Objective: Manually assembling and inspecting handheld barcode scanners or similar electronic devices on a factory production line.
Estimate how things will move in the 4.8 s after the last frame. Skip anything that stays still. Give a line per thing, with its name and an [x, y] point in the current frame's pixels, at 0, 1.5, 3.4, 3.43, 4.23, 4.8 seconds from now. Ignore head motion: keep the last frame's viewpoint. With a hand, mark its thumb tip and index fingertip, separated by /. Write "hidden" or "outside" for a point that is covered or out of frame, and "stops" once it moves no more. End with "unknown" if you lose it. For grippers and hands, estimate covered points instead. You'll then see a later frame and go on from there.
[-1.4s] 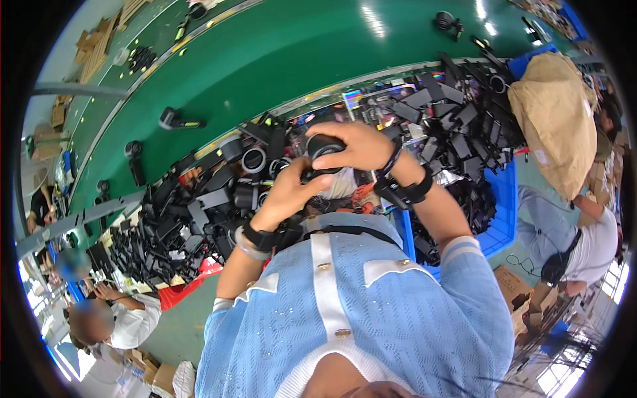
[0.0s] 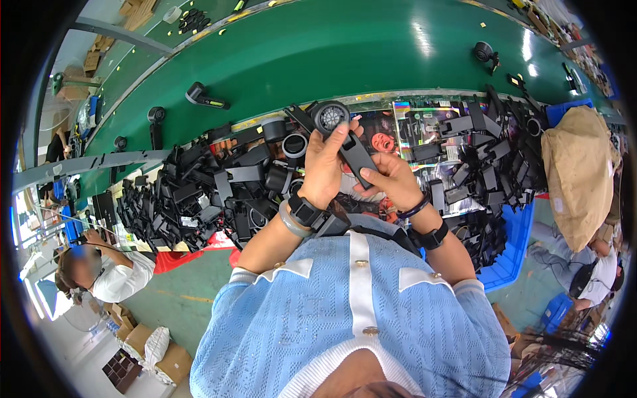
black handheld fan: [340, 131] [202, 69] stops
black handheld fan: hidden [320, 166] [370, 155] [370, 155] [369, 143] [342, 137]
black handle cover: hidden hidden hidden hidden [423, 145] [356, 155]
left hand: [343, 126]/[344, 121] [308, 119]/[306, 111] [358, 174]/[354, 168] [360, 177]/[355, 170] [361, 136]/[370, 138] [336, 123]/[349, 127]
right hand: [364, 171]/[362, 168] [332, 185]/[330, 157] [388, 154]/[388, 122] [387, 158]/[383, 125] [424, 161]/[418, 145] [372, 173]/[362, 156]

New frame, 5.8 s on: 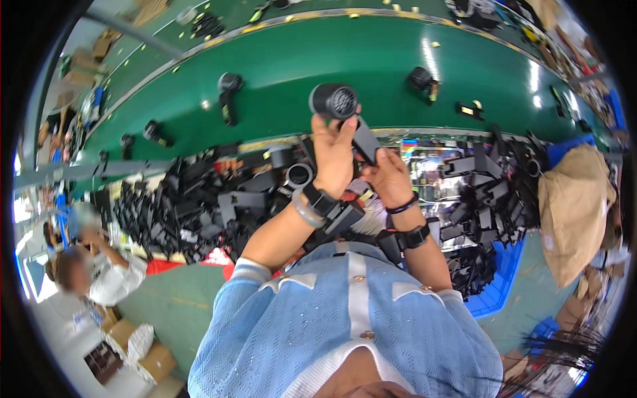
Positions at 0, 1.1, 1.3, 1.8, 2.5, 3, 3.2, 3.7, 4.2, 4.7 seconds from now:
black handheld fan: [343, 114] [292, 105] stops
black handheld fan: [423, 82] [382, 131] [379, 160] [399, 178] [397, 180] [396, 182] [390, 186] [397, 192] [405, 192] [393, 187]
left hand: [351, 119]/[339, 109] [372, 115]/[383, 129] [361, 148]/[372, 154] [368, 182]/[373, 173] [377, 188]/[378, 185] [374, 190]/[378, 187] [380, 201]/[386, 193] [380, 191]/[382, 203] [380, 198]/[378, 193] [374, 167]/[384, 172]
right hand: [382, 149]/[368, 146] [381, 156]/[383, 133] [387, 185]/[399, 154] [412, 176]/[405, 148] [420, 171]/[397, 162] [417, 181]/[401, 159] [397, 184]/[395, 148] [394, 192]/[384, 156] [392, 189]/[386, 156] [383, 195]/[390, 158]

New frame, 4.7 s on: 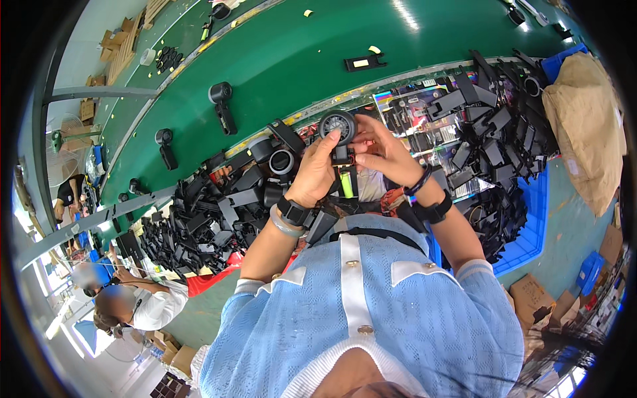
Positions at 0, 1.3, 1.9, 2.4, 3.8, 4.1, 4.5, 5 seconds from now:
black handheld fan: [339, 142] [342, 148] [300, 139] [275, 143] [216, 107] [221, 95] stops
black plastic piece with yellow label: [362, 63] [362, 63] [362, 63] [362, 63] [362, 63] [260, 95] [315, 81] [487, 89]
black handle cover: hidden hidden [449, 103] [402, 97] [285, 118] hidden hidden hidden
left hand: [336, 130]/[355, 132] [345, 139]/[346, 132] [308, 125]/[328, 127] [296, 122]/[314, 122] [260, 100]/[257, 93] [248, 92]/[239, 94] [225, 117]/[219, 122] [193, 154]/[191, 151]
right hand: [358, 156]/[356, 117] [356, 162]/[355, 147] [456, 108]/[444, 97] [403, 102]/[399, 94] [310, 117]/[309, 113] [299, 98]/[292, 84] [340, 101]/[348, 98] [465, 122]/[463, 111]

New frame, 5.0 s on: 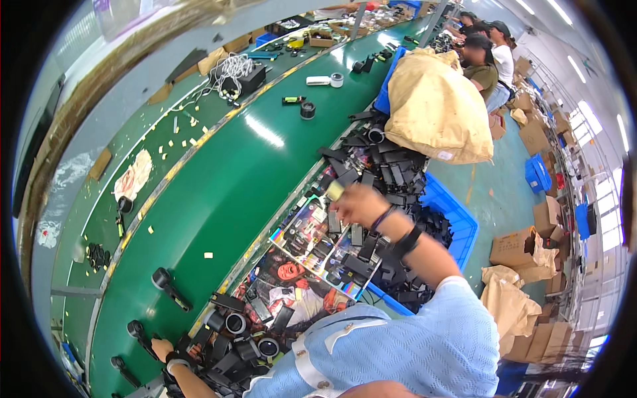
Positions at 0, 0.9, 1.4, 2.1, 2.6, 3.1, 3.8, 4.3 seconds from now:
black handheld fan: [217, 316] [217, 312] [226, 304] [226, 313] [226, 286] [250, 277] [263, 284] [262, 275]
left hand: [159, 341]/[156, 340] [245, 309]/[237, 304] [234, 307]/[221, 298] [229, 321]/[198, 308] [207, 313]/[226, 302] [215, 315]/[255, 293] [240, 313]/[265, 306] [266, 303]/[267, 296]
right hand: [342, 213]/[336, 207] [276, 294]/[271, 288] [292, 286]/[291, 279] [227, 310]/[213, 308] [225, 303]/[207, 291] [251, 298]/[225, 256] [269, 287]/[240, 261] [263, 282]/[248, 251]

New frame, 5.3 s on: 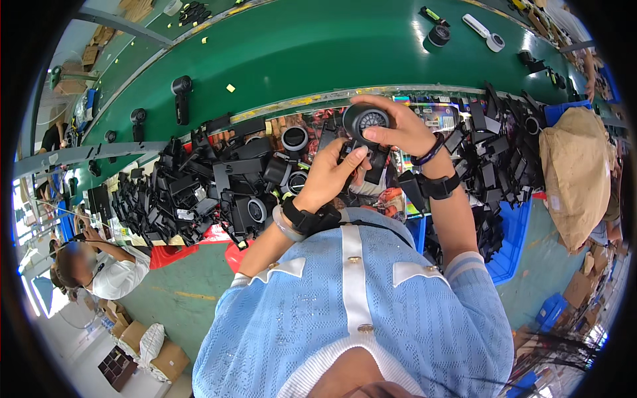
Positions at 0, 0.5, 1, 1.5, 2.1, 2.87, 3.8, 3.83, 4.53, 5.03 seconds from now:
black handheld fan: [362, 131] [349, 121] [332, 133] [309, 128] [312, 123] [302, 112] [286, 45] [287, 46] [276, 46] [276, 46]
black handheld fan: [438, 32] [438, 32] [438, 32] [438, 32] [438, 32] [438, 32] [375, 18] [377, 20] [358, 81] [362, 147]
black handle cover: [375, 167] [375, 167] [375, 167] [362, 163] [382, 131] [333, 132] [302, 68] [300, 71] hidden hidden
left hand: [366, 152]/[364, 153] [347, 130]/[355, 133] [329, 122]/[339, 119] [303, 115]/[308, 111] [306, 111]/[310, 108] [313, 114]/[303, 98] [293, 48]/[277, 46] [294, 50]/[277, 48] [296, 64]/[330, 84] [363, 177]/[355, 158]
right hand: [366, 134]/[354, 102] [385, 124]/[380, 115] [370, 136]/[387, 124] [360, 165]/[373, 151] [376, 137]/[392, 122] [371, 146]/[381, 132] [362, 47]/[379, 28] [364, 46]/[381, 26] [413, 115]/[364, 91] [392, 141]/[373, 132]

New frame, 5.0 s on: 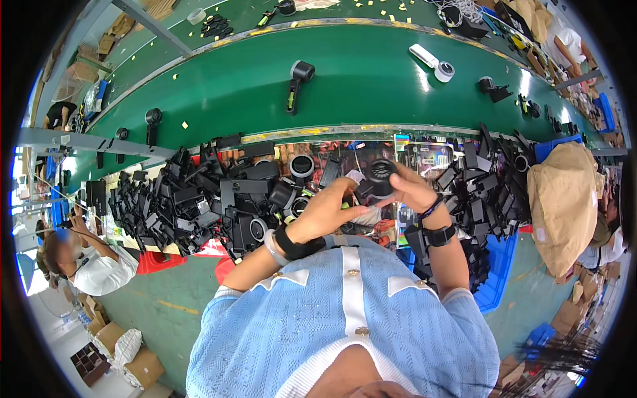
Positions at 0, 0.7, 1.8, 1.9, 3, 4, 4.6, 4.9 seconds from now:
black handheld fan: [373, 181] [377, 180] [348, 175] [345, 173] [323, 143] [269, 87] [270, 80] [270, 80]
black handheld fan: [492, 89] [492, 89] [492, 89] [492, 89] [492, 89] [450, 80] [428, 98] [363, 159]
black handle cover: hidden hidden [359, 198] [357, 197] [347, 164] [271, 113] hidden hidden
left hand: [363, 207]/[356, 189] [356, 193]/[361, 187] [350, 175]/[352, 171] [345, 170]/[349, 167] [333, 149]/[323, 129] [270, 92]/[252, 84] [369, 130]/[370, 132] [360, 156]/[363, 158]
right hand: [393, 177]/[375, 166] [381, 184]/[387, 147] [368, 192]/[363, 177] [364, 201]/[361, 186] [351, 173]/[358, 173] [448, 87]/[464, 91] [418, 109]/[423, 112] [351, 186]/[359, 179]

